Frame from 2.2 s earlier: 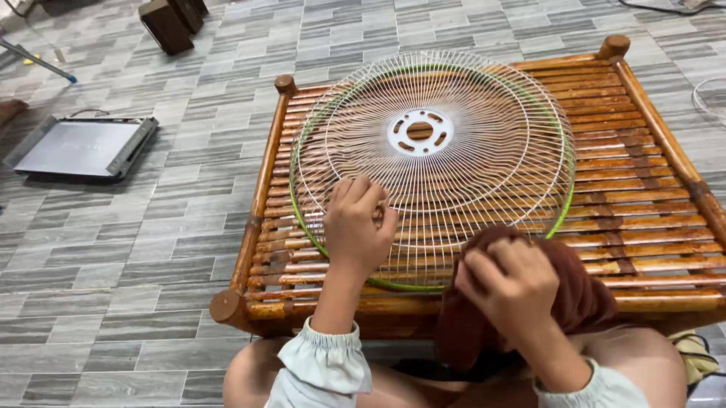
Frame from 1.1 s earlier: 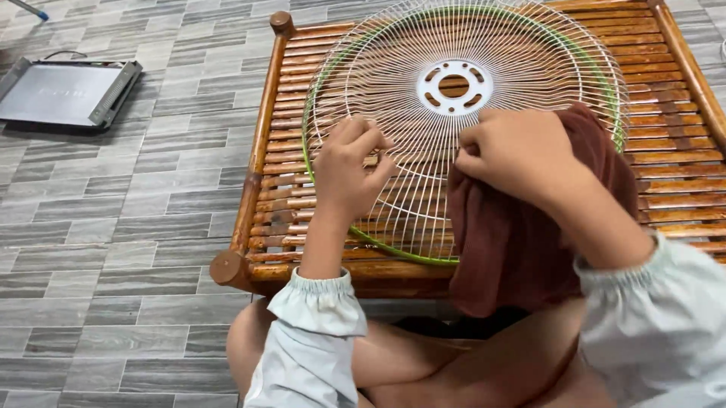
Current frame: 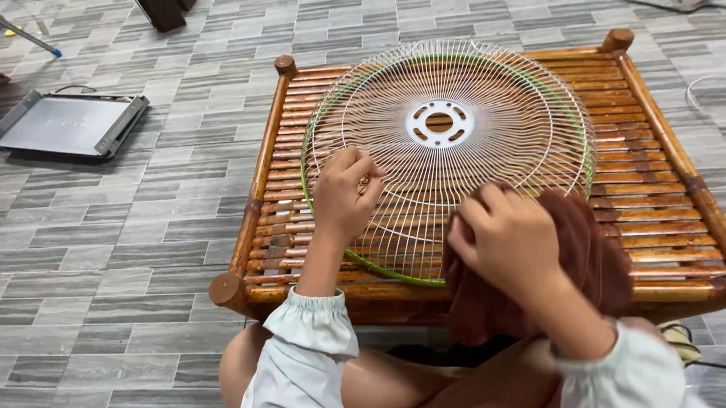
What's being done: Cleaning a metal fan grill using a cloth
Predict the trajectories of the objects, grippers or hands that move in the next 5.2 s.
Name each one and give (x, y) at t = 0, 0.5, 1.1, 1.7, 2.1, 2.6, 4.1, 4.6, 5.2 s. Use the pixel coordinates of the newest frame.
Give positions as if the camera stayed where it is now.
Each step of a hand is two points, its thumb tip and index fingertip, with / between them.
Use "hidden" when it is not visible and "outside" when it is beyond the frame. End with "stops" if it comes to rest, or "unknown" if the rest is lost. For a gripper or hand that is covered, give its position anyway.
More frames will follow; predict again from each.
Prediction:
dark brown cloth: (535, 266) (525, 281) (523, 289) (514, 284) (499, 211) (508, 210) (564, 283) (560, 292) (520, 204)
left hand: (378, 180)/(377, 182) (373, 186)/(380, 184) (372, 177)/(375, 178) (373, 175)/(378, 171) (374, 174)/(376, 176) (374, 175)/(377, 177) (382, 173)/(382, 171) (482, 218)/(455, 177) (435, 186)/(429, 179)
right hand: (459, 222)/(472, 214) (475, 227)/(485, 230) (471, 257)/(477, 264) (483, 247)/(490, 254) (428, 138)/(440, 131) (435, 132)/(441, 122) (513, 262)/(517, 259) (536, 276)/(536, 266) (472, 125)/(481, 103)

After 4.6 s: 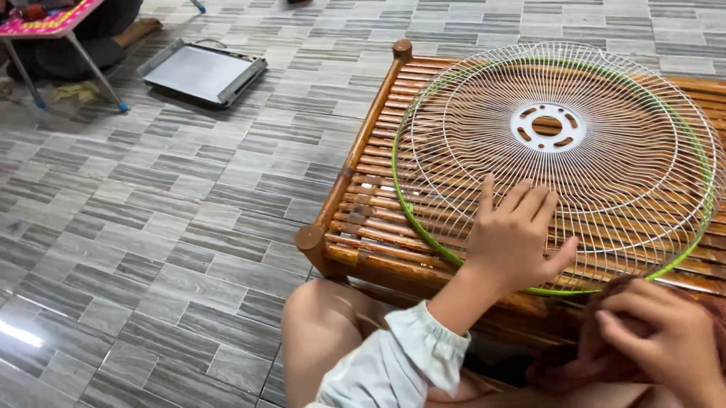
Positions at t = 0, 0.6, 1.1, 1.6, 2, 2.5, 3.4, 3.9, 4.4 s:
dark brown cloth: (635, 340) (608, 237) (613, 256) (597, 261) (588, 223) (569, 301) (597, 247) (610, 252) (603, 255)
left hand: (574, 237)/(551, 190) (527, 194)/(519, 187) (507, 183)/(503, 177) (505, 188)/(503, 179) (501, 184)/(501, 180) (500, 180)/(502, 179) (499, 179)/(506, 176) stops
right hand: (609, 315)/(611, 306) (574, 144)/(589, 123) (557, 175)/(573, 174) (534, 191)/(550, 195) (520, 137)/(529, 137) (507, 259)/(516, 260) (574, 144)/(587, 141) (551, 182)/(561, 187) (559, 177)/(578, 185)

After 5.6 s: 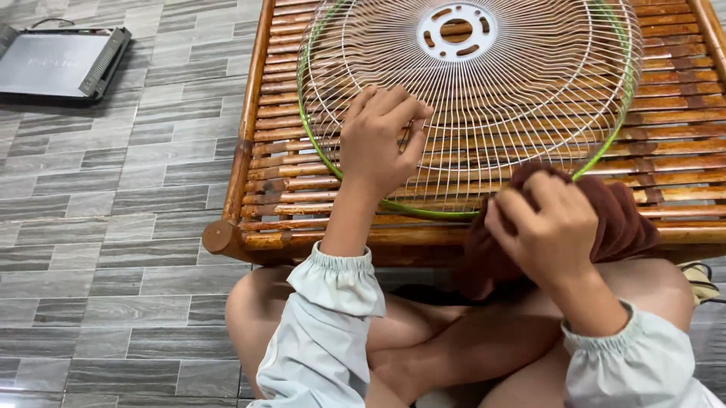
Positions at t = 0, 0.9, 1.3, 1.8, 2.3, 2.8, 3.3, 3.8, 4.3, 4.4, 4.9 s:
white wire fan grill with green rim: (457, 39) (484, 48) (453, 64) (465, 60) (466, 57) stops
dark brown cloth: (558, 227) (528, 226) (558, 149) (538, 177) (539, 183) (531, 174) (527, 180) (546, 195) (540, 197) (544, 219) (533, 215)
left hand: (418, 124)/(427, 124) (419, 126)/(435, 128) (388, 120)/(401, 122) (396, 126)/(413, 131) (402, 121)/(416, 127) (403, 120)/(416, 126) (399, 117)/(419, 131) stops
right hand: (496, 196)/(506, 197) (537, 182)/(542, 179) outside (447, 126)/(469, 128) (454, 136)/(472, 139) (456, 95)/(471, 96) (447, 101)/(466, 101) (455, 164)/(467, 156) (453, 162)/(471, 159) (455, 208)/(473, 212) (443, 175)/(463, 180)

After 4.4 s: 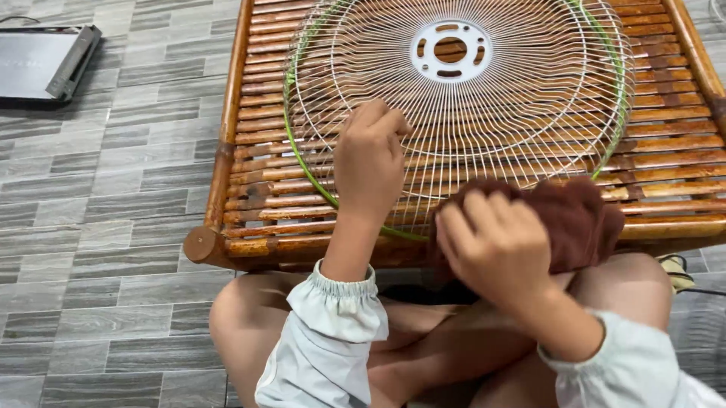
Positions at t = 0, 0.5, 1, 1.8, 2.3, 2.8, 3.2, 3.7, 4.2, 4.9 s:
dark brown cloth: (533, 227) (523, 224) (513, 233) (526, 222) (528, 221) (527, 220) (539, 225) (513, 192) (525, 200) (553, 181)
right hand: (444, 216)/(462, 220) (432, 183)/(452, 188) (452, 184)/(468, 185) (467, 141)/(486, 145) (468, 139)/(484, 144) (466, 139)/(481, 145) (464, 149)/(480, 148) (439, 87)/(456, 87) (461, 123)/(479, 126) (474, 109)/(494, 111)

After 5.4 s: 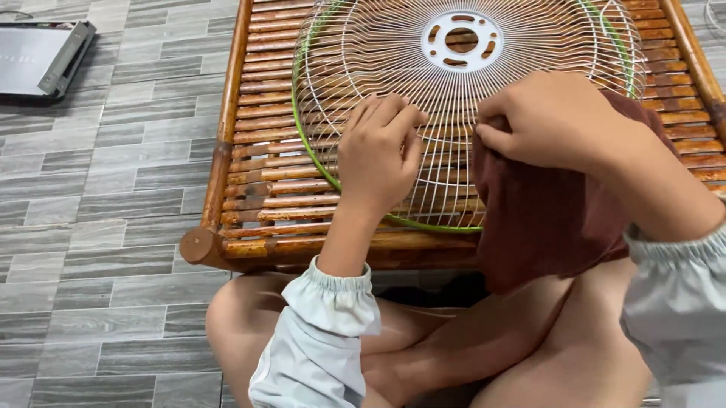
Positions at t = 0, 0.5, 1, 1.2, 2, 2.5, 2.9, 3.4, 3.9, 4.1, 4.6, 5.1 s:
white wire fan grill with green rim: (462, 48) (467, 47) (473, 48) (475, 56) (482, 49) (484, 51) (486, 53) (480, 47) (482, 44) (477, 45) (483, 43) (475, 56)
dark brown cloth: (561, 190) (546, 175) (542, 157) (574, 197) (578, 215) (546, 194) (534, 235) (529, 195) (526, 233) (514, 211) (518, 230) (597, 198)
left hand: (409, 129)/(423, 124) (406, 128)/(424, 121) (403, 124)/(422, 120) (400, 124)/(420, 125) (408, 119)/(425, 117) (408, 123)/(426, 121) (409, 117)/(428, 117) (407, 118)/(424, 114) (406, 115)/(424, 113) (405, 117)/(421, 114) (408, 114)/(424, 113) (381, 116)/(392, 118)
right hand: (486, 127)/(507, 134) (481, 102)/(503, 109) (474, 74)/(492, 73) (507, 134)/(523, 136) (507, 174)/(523, 192) (481, 101)/(502, 109) (484, 210)/(491, 218) (464, 105)/(479, 113) (430, 218)/(436, 223) (436, 150)/(447, 163) (429, 220)/(431, 220) (652, 101)/(683, 112)

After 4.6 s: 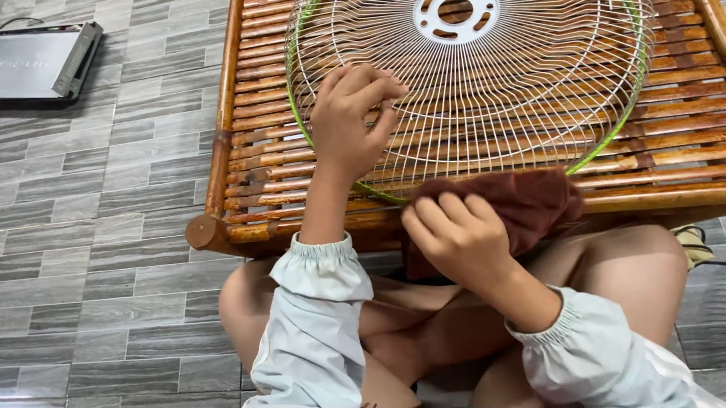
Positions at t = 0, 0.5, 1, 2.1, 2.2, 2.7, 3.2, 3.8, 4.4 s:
white wire fan grill with green rim: (456, 19) (452, 33) (434, 35) (435, 30) (438, 33) (437, 30) (437, 27) (435, 33) (448, 41)
dark brown cloth: (505, 210) (587, 172) (517, 121) (547, 168) (543, 151) (545, 177) (537, 182) (539, 213) (539, 148)
left hand: (390, 99)/(406, 97) (364, 103)/(374, 104) (400, 124)/(405, 117) (410, 122)/(408, 124) (410, 123)/(409, 123) (408, 117)/(412, 120) (410, 120)/(413, 118) (401, 120)/(406, 117) (394, 112)/(394, 119)
right hand: (416, 204)/(418, 205) (640, 65)/(670, 74) (427, 42)/(432, 29) (482, 116)/(495, 111) (459, 80)/(475, 73) (482, 132)/(494, 132) (484, 128)/(494, 129) (528, 184)/(543, 190) (467, 99)/(491, 100)

